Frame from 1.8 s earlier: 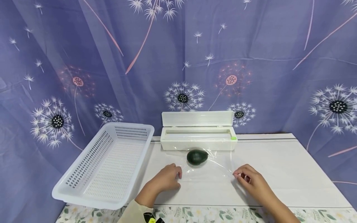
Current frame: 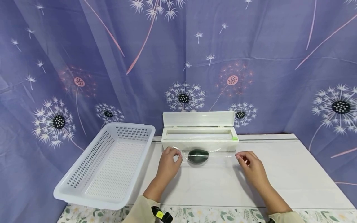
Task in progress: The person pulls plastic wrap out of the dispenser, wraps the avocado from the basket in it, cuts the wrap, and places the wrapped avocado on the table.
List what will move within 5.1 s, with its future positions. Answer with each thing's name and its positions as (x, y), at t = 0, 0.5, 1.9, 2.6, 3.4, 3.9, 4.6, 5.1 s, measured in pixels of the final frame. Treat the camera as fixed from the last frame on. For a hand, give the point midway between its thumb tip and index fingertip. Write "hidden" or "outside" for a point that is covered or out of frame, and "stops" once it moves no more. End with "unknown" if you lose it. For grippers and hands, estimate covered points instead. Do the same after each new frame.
clear plastic wrap sheet: (208, 155) (208, 155) (197, 155) (199, 155) (199, 153) (198, 154) (198, 152) (198, 150)
left hand: (183, 157) (183, 154) (183, 153) (199, 160) (198, 156) (198, 154) (198, 151) (198, 151)
right hand: (239, 157) (238, 153) (202, 155) (201, 153) (201, 149) (200, 156) (200, 152) (201, 152)

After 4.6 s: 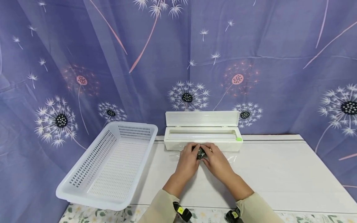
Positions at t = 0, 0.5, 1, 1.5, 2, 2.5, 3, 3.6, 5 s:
dark green avocado: (200, 153) (200, 151) (199, 149) (197, 147) (200, 144) (199, 141) (200, 139) (200, 138) (201, 133)
clear plastic wrap sheet: (201, 152) (201, 151) (200, 148) (199, 146) (201, 144) (200, 141) (200, 139) (200, 138) (201, 134)
left hand: (201, 152) (202, 152) (200, 145) (199, 142) (200, 144) (198, 141) (197, 140) (195, 137) (196, 132)
right hand: (203, 152) (204, 152) (205, 150) (201, 148) (202, 143) (203, 140) (206, 140) (208, 137) (210, 133)

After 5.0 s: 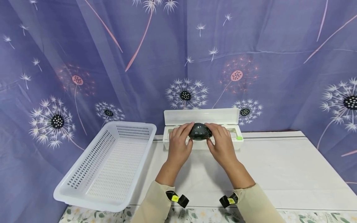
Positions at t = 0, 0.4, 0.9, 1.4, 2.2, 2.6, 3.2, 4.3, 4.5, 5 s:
dark green avocado: (200, 131) (200, 131) (201, 130) (201, 130) (202, 129) (202, 130) (202, 140) (202, 164) (202, 165) (201, 168)
clear plastic wrap sheet: (200, 133) (200, 132) (201, 132) (201, 131) (202, 130) (202, 132) (202, 139) (202, 156) stops
left hand: (195, 131) (194, 130) (194, 130) (194, 129) (194, 129) (194, 129) (194, 140) (197, 163) (197, 165) (196, 167)
right hand: (209, 131) (209, 131) (209, 130) (210, 129) (211, 129) (212, 129) (212, 138) (210, 164) (209, 166) (208, 168)

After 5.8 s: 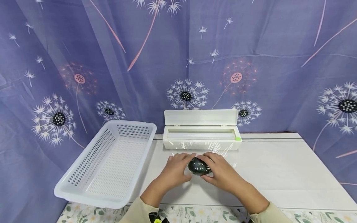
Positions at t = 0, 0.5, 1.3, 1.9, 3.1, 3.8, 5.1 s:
dark green avocado: (200, 166) (203, 162) (201, 159) (200, 156) (200, 149) (200, 144) (200, 139)
clear plastic wrap sheet: (201, 155) (203, 155) (202, 155) (201, 153) (200, 148) (200, 144) (200, 139)
left hand: (196, 165) (202, 163) (202, 159) (201, 156) (201, 148) (201, 145) (198, 139)
right hand: (201, 167) (203, 162) (203, 161) (202, 157) (204, 150) (204, 145) (206, 138)

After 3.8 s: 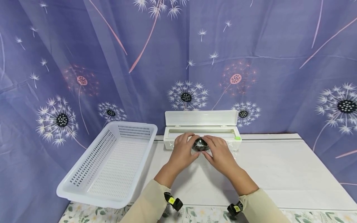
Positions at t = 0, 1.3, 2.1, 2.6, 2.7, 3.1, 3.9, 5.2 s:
dark green avocado: (200, 144) (201, 139) (201, 135) (201, 134) (201, 133) (201, 132) (202, 131) (203, 129)
clear plastic wrap sheet: (201, 144) (201, 139) (201, 136) (201, 134) (201, 134) (201, 133) (202, 132) (203, 130)
left hand: (201, 145) (198, 139) (197, 136) (197, 133) (197, 133) (197, 132) (197, 131) (198, 129)
right hand: (204, 145) (206, 138) (208, 136) (208, 133) (208, 133) (208, 132) (209, 131) (211, 130)

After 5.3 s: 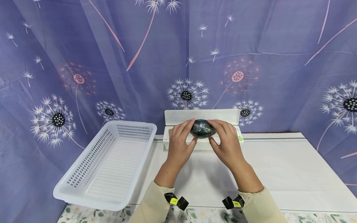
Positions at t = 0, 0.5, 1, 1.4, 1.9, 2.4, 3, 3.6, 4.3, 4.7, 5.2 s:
dark green avocado: (203, 129) (203, 128) (203, 130) (203, 132) (204, 136) (204, 144) (203, 154) (202, 160) (201, 159) (200, 159) (200, 156)
clear plastic wrap sheet: (203, 130) (203, 130) (203, 131) (203, 132) (204, 136) (204, 144) (203, 151) (202, 155) stops
left hand: (198, 129) (198, 129) (198, 130) (198, 132) (199, 136) (200, 145) (199, 155) (199, 161) (198, 159) (197, 157) (200, 156)
right hand: (212, 130) (212, 130) (211, 130) (212, 133) (212, 137) (211, 145) (209, 154) (209, 160) (205, 160) (205, 160) (204, 157)

